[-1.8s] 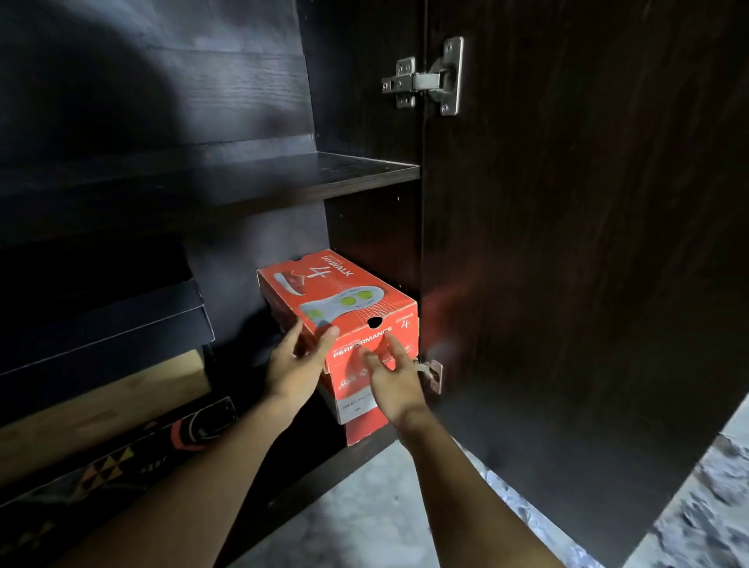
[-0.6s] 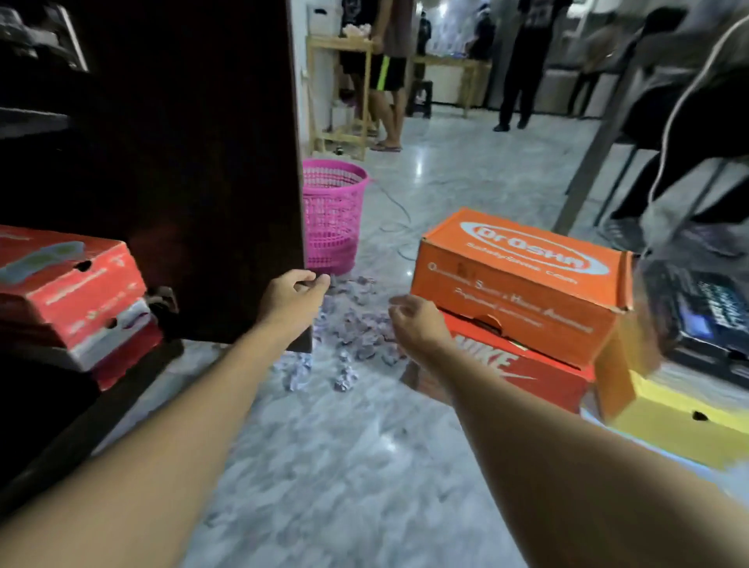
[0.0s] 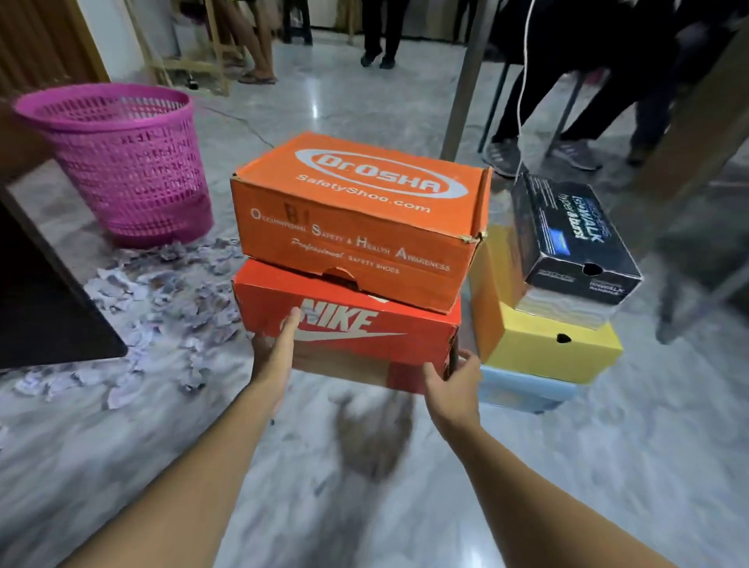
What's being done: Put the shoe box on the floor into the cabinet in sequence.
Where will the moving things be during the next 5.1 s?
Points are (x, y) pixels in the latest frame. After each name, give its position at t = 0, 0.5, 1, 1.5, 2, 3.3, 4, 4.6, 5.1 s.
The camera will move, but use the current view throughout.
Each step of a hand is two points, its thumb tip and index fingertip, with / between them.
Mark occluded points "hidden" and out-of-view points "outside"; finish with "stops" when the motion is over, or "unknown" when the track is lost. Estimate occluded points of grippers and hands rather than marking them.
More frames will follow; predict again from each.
orange Dr. OSHA shoe box: (360, 217) (361, 220) (297, 266) (175, 360) (160, 374) hidden hidden hidden hidden
red Nike shoe box: (345, 319) (349, 312) (288, 397) (185, 556) (164, 467) stops
tan and red Skechers shoe box: (355, 370) (356, 370) (313, 445) outside outside stops
left hand: (298, 306)/(286, 316) (282, 300)/(299, 310) (185, 390)/(234, 383) outside/(79, 558) outside unknown
right hand: (420, 362)/(444, 357) (423, 359)/(428, 344) (442, 401)/(407, 405) (388, 461)/(365, 485) (377, 299)/(346, 304) unknown

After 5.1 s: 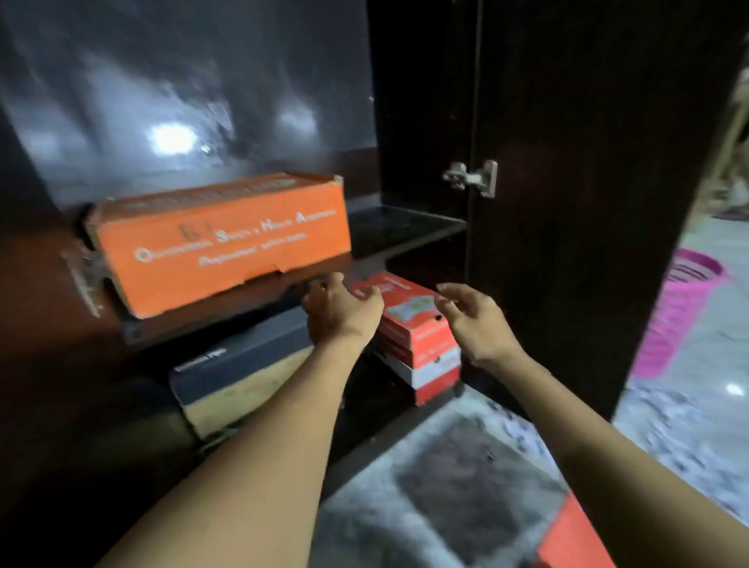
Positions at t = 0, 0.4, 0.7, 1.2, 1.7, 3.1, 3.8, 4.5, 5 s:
red Nike shoe box: (573, 539) (573, 539) (573, 539) outside outside (259, 94) (202, 135) (186, 119) (199, 102)
left hand: (370, 286)/(345, 281) (590, 462)/(568, 471) (585, 518)/(551, 511) (586, 522)/(593, 561) (550, 448)/(539, 473) (186, 83)/(97, 56) (198, 160)/(139, 91) (204, 169)/(160, 124) (433, 346)/(421, 329)
right hand: (433, 297)/(431, 291) (674, 488)/(672, 472) outside outside outside (379, 56)/(383, 80) (303, 139)/(333, 137) (310, 175)/(312, 162) (495, 360)/(492, 343)

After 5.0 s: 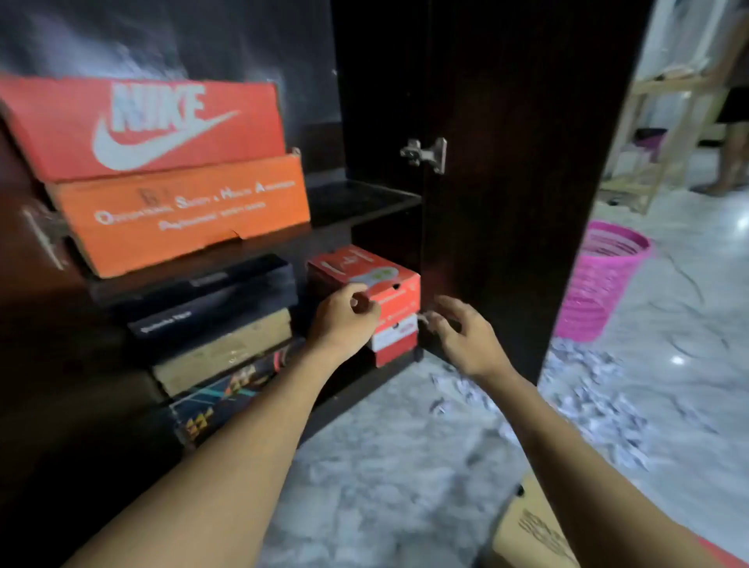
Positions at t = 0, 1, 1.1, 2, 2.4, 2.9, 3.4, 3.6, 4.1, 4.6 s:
tan and red Skechers shoe box: (550, 533) outside outside (557, 401) (515, 204) outside outside outside outside outside
left hand: (377, 303)/(370, 290) (529, 531)/(517, 546) (528, 536)/(513, 542) (425, 360)/(426, 364) (346, 186)/(349, 193) outside outside outside (112, 30)/outside (160, 53)/(120, 20)
right hand: (430, 315)/(431, 302) outside outside (661, 419)/(625, 411) (609, 206)/(581, 228) outside/(469, 20) outside outside (231, 21)/(251, 41) (267, 69)/(266, 62)

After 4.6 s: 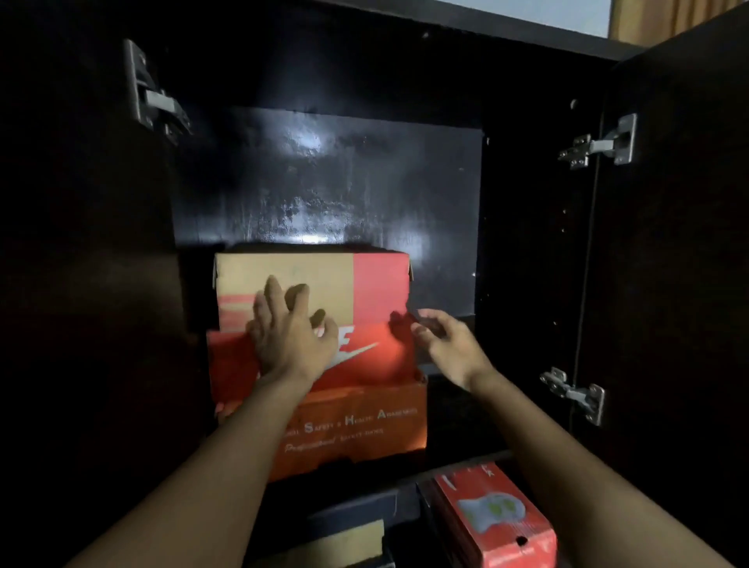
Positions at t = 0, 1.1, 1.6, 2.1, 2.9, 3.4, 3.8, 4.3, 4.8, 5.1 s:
tan and red Skechers shoe box: (314, 289) hidden hidden hidden hidden hidden hidden (331, 277) stops
black and white Skechers GoWalk box: hidden hidden hidden hidden hidden hidden hidden outside (611, 526) (552, 452)

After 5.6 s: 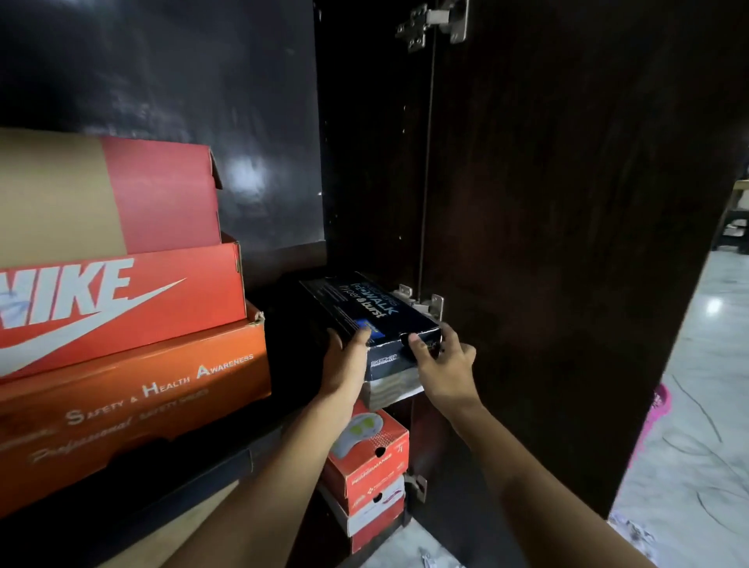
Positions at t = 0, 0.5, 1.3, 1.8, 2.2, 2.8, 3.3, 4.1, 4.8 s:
black and white Skechers GoWalk box: (372, 330) (344, 306) (367, 339) stops
yellow Lace Lynelle shoe box: outside outside outside outside outside outside outside (423, 287) (346, 259)
left hand: (365, 323)/(336, 324) (355, 327)/(327, 310) (473, 429)/(465, 420) outside outside outside outside (425, 284)/(377, 305) (365, 252)/(318, 241)
right hand: (412, 335)/(438, 321) (383, 314)/(395, 314) (536, 483)/(525, 465) outside outside outside outside (522, 322)/(556, 296) (376, 284)/(391, 252)

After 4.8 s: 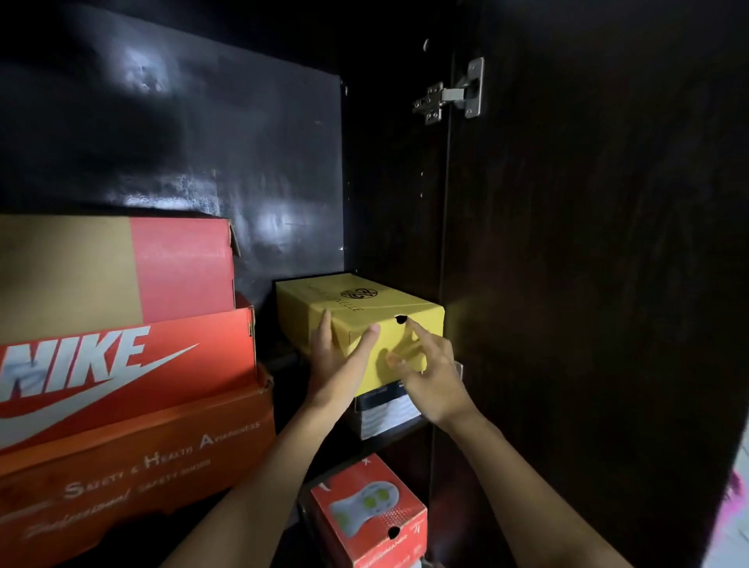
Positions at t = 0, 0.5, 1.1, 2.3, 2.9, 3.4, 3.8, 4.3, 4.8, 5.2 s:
light blue Veranevada shoe box: hidden hidden hidden outside outside outside (505, 399) (411, 273) (371, 280) (349, 267)
left hand: (376, 320)/(332, 305) (369, 325)/(327, 301) (568, 555)/(554, 525) outside outside outside (372, 321)/(389, 372) (358, 214)/(379, 265) (349, 267)/(339, 253) (342, 257)/(338, 240)
right hand: (389, 352)/(406, 317) (401, 358)/(409, 327) outside unknown

